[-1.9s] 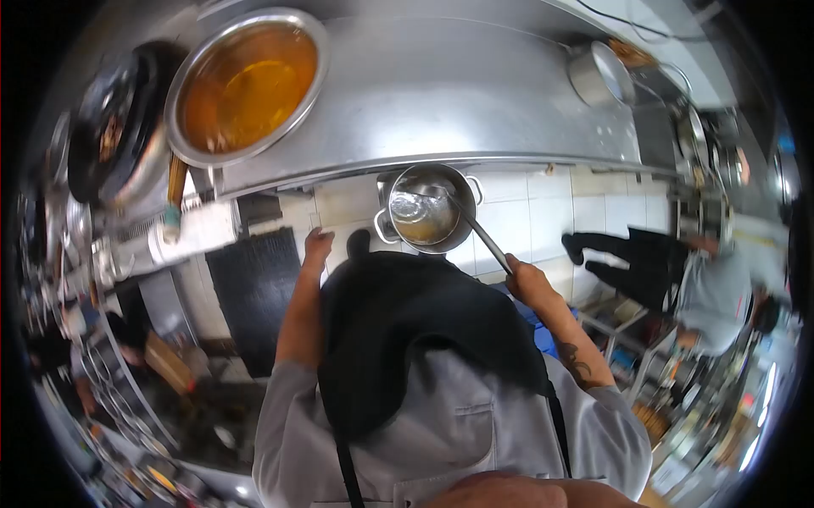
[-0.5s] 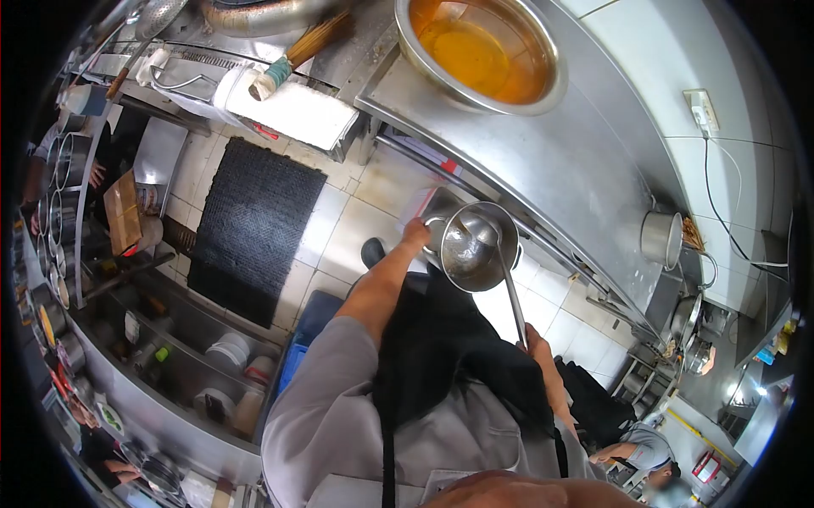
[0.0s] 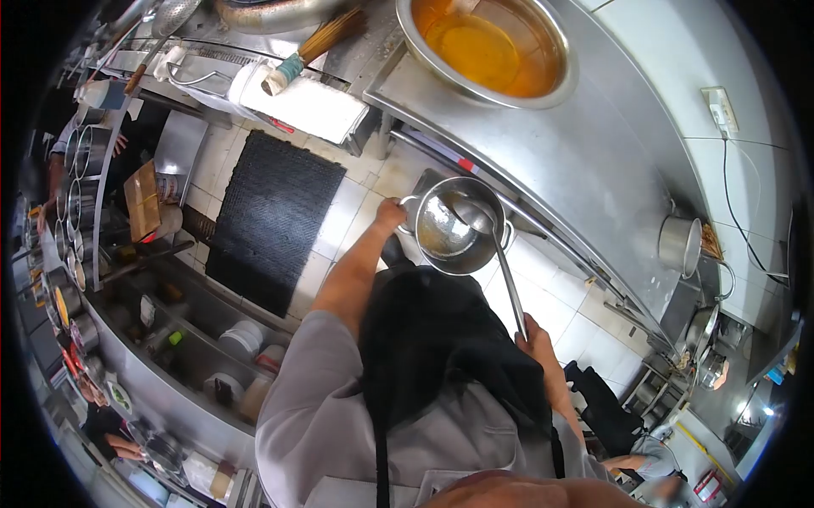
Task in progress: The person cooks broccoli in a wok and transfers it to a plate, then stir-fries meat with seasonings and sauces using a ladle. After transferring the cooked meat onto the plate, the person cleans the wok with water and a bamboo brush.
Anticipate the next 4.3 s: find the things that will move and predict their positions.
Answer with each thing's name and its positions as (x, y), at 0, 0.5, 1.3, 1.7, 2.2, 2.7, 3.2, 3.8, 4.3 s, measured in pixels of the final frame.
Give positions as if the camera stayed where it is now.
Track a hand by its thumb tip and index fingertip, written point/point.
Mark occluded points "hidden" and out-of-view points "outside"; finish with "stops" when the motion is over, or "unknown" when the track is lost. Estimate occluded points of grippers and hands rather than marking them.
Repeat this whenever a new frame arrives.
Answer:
long steel ladle with wooden handle: (504, 264) (492, 253) (494, 232) (462, 241) (453, 263) (458, 269) (456, 266) (447, 267) (392, 272)
two-handled steel stock pot: (458, 225) (430, 210) (424, 206) (426, 209) (422, 206) (420, 204) (415, 208) stops
left hand: (403, 207)/(404, 208) (372, 195)/(371, 196) (368, 192)/(368, 194) (369, 192)/(369, 192) (366, 197)/(365, 198) (364, 190)/(363, 192) (319, 221)/(316, 211) (251, 294)/(247, 297) (181, 230)/(181, 230)
right hand: (520, 335)/(524, 315) (517, 320)/(519, 298) (529, 294)/(526, 276) (483, 309)/(485, 290) (455, 337)/(465, 317) (454, 349)/(461, 331) (457, 333)/(464, 320) (438, 319)/(450, 305) (381, 290)/(380, 292)

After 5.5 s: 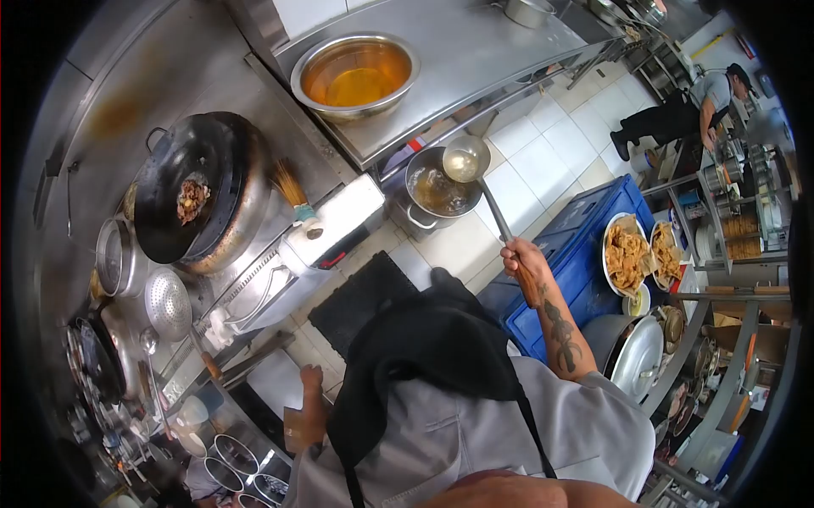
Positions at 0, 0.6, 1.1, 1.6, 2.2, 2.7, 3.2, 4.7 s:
long steel ladle with wooden handle: (495, 210) (498, 214) (417, 217) (192, 205) (234, 169) (158, 300) (257, 484) (270, 491)
left hand: (317, 366)/(312, 368) (337, 319)/(332, 319) (353, 256)/(348, 249) (345, 290)/(340, 279) (283, 324)/(279, 322) (304, 368)/(302, 363) (341, 433)/(333, 441) (369, 447)/(364, 458)
right hand: (509, 242)/(509, 244) (524, 252)/(514, 249) (488, 290)/(459, 276) (214, 222)/(216, 223) (282, 195)/(272, 174) (219, 306)/(206, 297) (267, 465)/(259, 466) (276, 480)/(274, 476)

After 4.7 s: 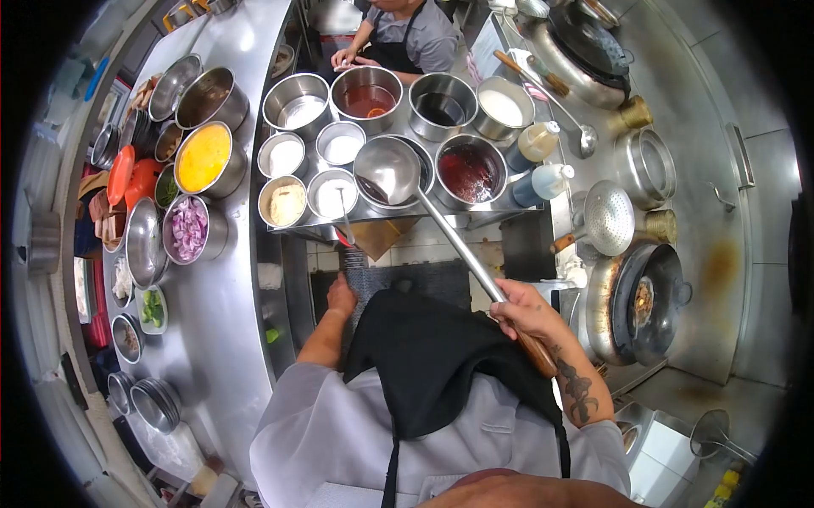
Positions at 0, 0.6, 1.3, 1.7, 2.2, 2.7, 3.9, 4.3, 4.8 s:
long steel ladle with wooden handle: (453, 236) (524, 264) (655, 371) (651, 353) (654, 354) (653, 351) (653, 353) (661, 355) (654, 350)
left hand: (354, 292)/(340, 272) (364, 293)/(358, 276) (537, 307)/(542, 296) (632, 344)/(646, 335) (641, 346)/(637, 340) (638, 341)/(634, 335) (646, 346)/(642, 339) (638, 338)/(635, 332) (639, 343)/(635, 337)
right hand: (492, 309)/(481, 286) (563, 338)/(542, 324) (633, 387)/(632, 384) (636, 369)/(632, 369) (637, 372)/(634, 371) (634, 366)/(633, 365) (635, 365)/(633, 365) (642, 376)/(640, 373) (634, 372)/(636, 368)

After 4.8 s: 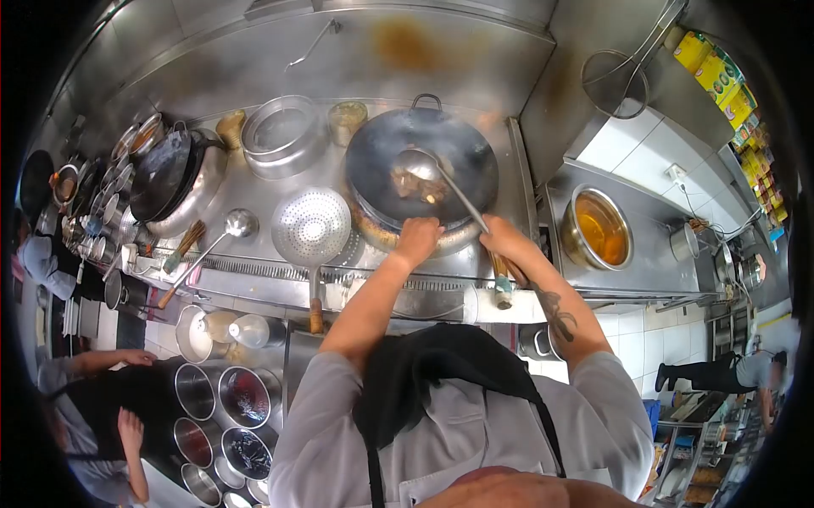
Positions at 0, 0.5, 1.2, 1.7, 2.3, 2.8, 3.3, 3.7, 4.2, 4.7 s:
long steel ladle with wooden handle: (463, 199) (456, 202) (461, 175) (488, 185) (460, 181) (225, 367) (216, 398) (212, 400) (206, 395) (211, 388)
left hand: (444, 232)/(436, 235) (448, 229)/(438, 233) (448, 229)/(440, 232) (445, 229)/(436, 233) (438, 276)/(426, 257) (321, 419)/(307, 411) (275, 453)/(262, 446) (268, 451)/(257, 443) (269, 442)/(256, 433) (272, 433)/(257, 424)
right hand: (483, 239)/(481, 229) (483, 242)/(481, 231) (470, 209)/(472, 203) (511, 226)/(510, 212) (494, 249)/(485, 231) (283, 380)/(268, 371) (246, 403)/(240, 398) (243, 403)/(240, 402) (243, 405)/(234, 398) (247, 401)/(238, 394)

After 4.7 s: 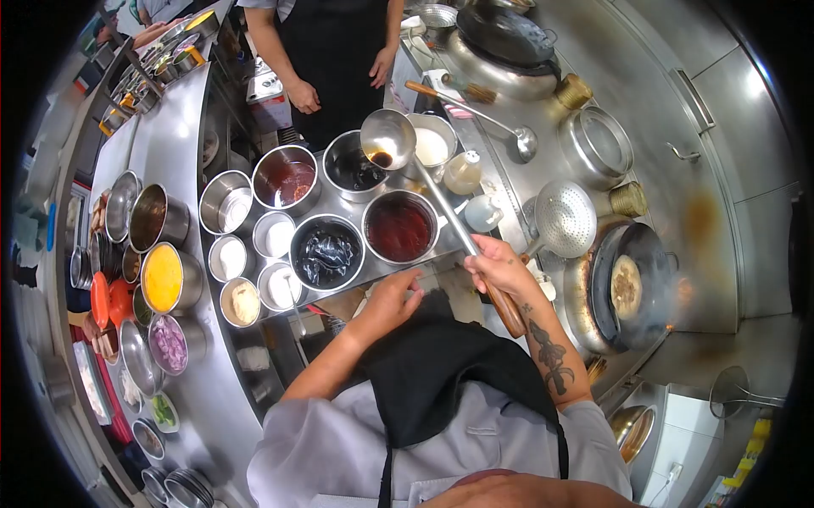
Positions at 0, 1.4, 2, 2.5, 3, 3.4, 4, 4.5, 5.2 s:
long steel ladle with wooden handle: (444, 206) (640, 294) (652, 336) (657, 346) (653, 339) (637, 339) (639, 329) (639, 335) (641, 328)
plastic squeeze bottle of sauce: (481, 213) (484, 212) (579, 205) (638, 257) (644, 265) (615, 240) (483, 204) (467, 208) (467, 208)
left hand: (421, 295)/(421, 273) (499, 232)/(478, 198) (591, 237)/(588, 195) (626, 267)/(649, 250) (635, 280)/(650, 259) (629, 266)/(629, 235) (508, 220)/(487, 192) (444, 188)/(426, 170) (472, 182)/(450, 156)
right hand: (467, 260)/(455, 241) (626, 340)/(624, 325) (631, 364)/(635, 356) (633, 380)/(637, 367) (627, 373)/(635, 363) (620, 371)/(626, 359) (622, 366)/(625, 356) (626, 366)/(626, 357) (628, 345)/(625, 347)

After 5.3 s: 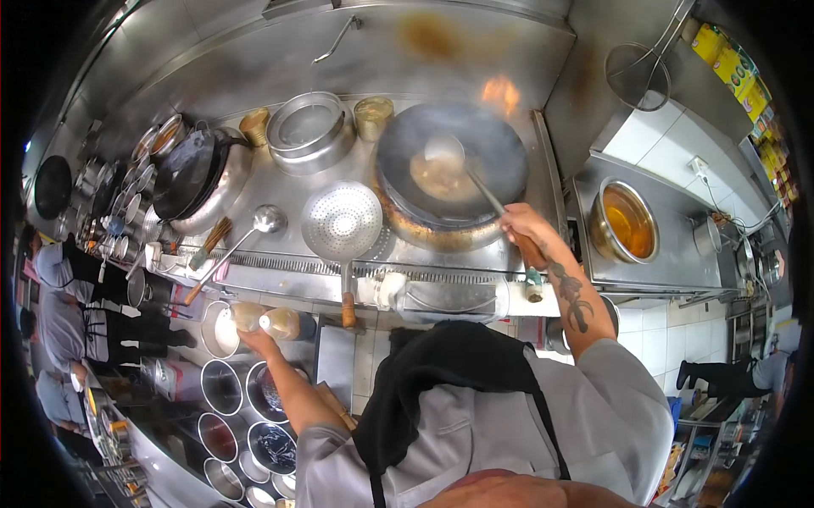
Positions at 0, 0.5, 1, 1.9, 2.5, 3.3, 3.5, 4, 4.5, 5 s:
long steel ladle with wooden handle: (486, 193) (492, 203) (500, 200) (509, 193) (488, 197) (486, 203) (509, 195) (493, 198) (498, 204) (516, 195)
plastic squeeze bottle of sauce: (251, 317) (212, 317) (269, 189) (419, 158) (317, 182) (204, 310) (211, 316) (247, 320) (250, 326) (250, 326)
left hand: (261, 314)/(238, 320) (220, 306)/(189, 314) (288, 204)/(241, 177) (410, 184)/(396, 150) (327, 181)/(295, 170) (213, 301)/(182, 311) (230, 309)/(199, 317) (260, 321)/(237, 319) (241, 356)/(221, 353) (483, 226)/(478, 221)
right hand: (500, 220)/(501, 222) (508, 231)/(506, 233) (511, 240)/(510, 236) (524, 244)/(515, 232) (505, 234)/(501, 221) (506, 239)/(503, 229) (524, 224)/(521, 218) (516, 240)/(512, 227) (516, 246)/(515, 233) (528, 239)/(527, 226)

